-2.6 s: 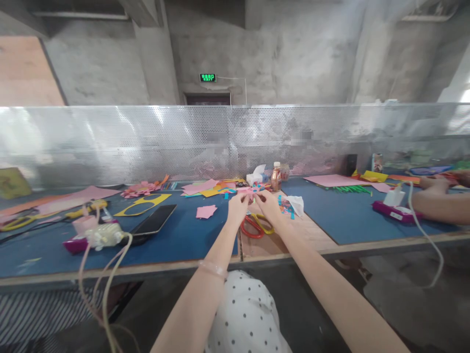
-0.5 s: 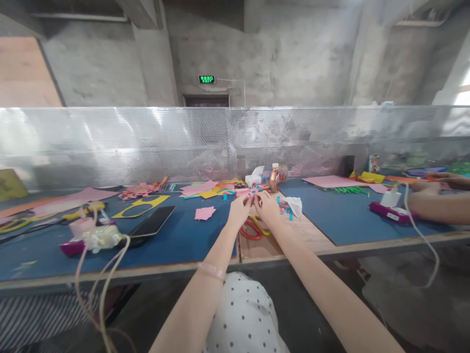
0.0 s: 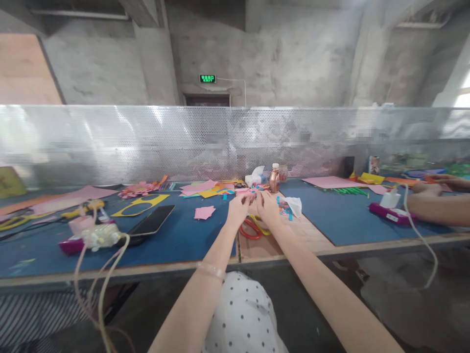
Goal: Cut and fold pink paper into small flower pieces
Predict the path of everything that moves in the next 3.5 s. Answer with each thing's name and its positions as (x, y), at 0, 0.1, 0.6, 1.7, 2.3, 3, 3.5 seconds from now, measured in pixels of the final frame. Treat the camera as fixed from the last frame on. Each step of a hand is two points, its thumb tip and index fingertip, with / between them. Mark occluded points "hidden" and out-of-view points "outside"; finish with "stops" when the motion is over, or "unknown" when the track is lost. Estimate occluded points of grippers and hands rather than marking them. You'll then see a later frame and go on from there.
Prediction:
right hand: (257, 195)/(254, 197) (258, 195)/(254, 196) (254, 197)/(253, 197) (254, 203)/(249, 194) (256, 195)/(253, 198) (254, 195)/(253, 197) (249, 199)/(247, 200)

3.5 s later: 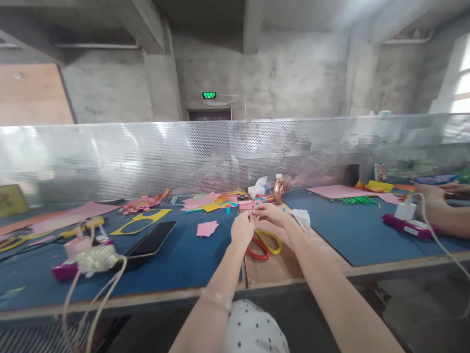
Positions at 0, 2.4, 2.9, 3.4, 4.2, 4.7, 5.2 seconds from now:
small folded pink paper: (250, 212) (252, 215) (252, 216) (251, 214) (229, 218) stops
black smartphone: (152, 239) (152, 239) (152, 239) (152, 239) (152, 239) (161, 224) (163, 217)
left hand: (253, 215)/(255, 219) (256, 216)/(256, 218) (256, 217)/(257, 218) (255, 216)/(255, 217) (192, 215)/(185, 208) (180, 215)/(154, 205) (182, 208)/(154, 199)

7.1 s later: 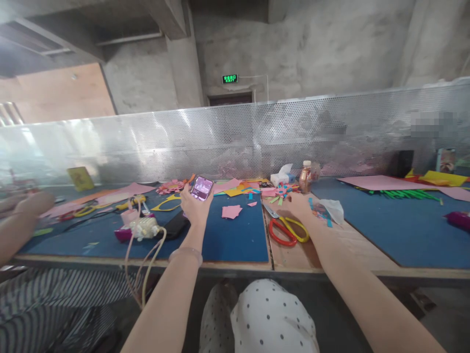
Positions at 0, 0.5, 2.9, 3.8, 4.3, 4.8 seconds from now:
black smartphone: (198, 197) (192, 201) (184, 217) stops
pink paper square: (232, 212) (232, 212) (232, 212) (236, 208) (268, 197) (274, 186)
left hand: (211, 191)/(187, 183) (207, 193)/(190, 185) (290, 188)/(292, 203) (239, 201)/(234, 202) (267, 190)/(264, 192) (271, 179)/(269, 181)

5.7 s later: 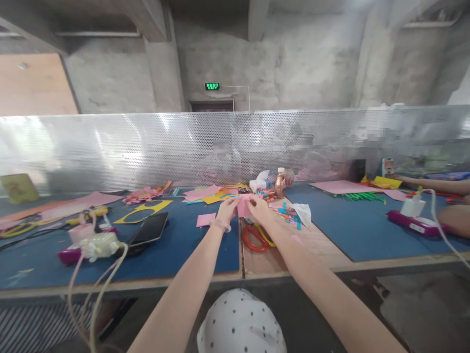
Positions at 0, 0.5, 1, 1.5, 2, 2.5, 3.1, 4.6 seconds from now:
pink paper square: (244, 206) (245, 202) (242, 200) (247, 199) stops
left hand: (241, 197)/(241, 199) (243, 201)/(242, 201) (240, 201)/(239, 200) (243, 201)/(244, 202) (251, 207)/(250, 202) (251, 207)/(250, 202) (252, 209)/(250, 205) (252, 209)/(251, 206)

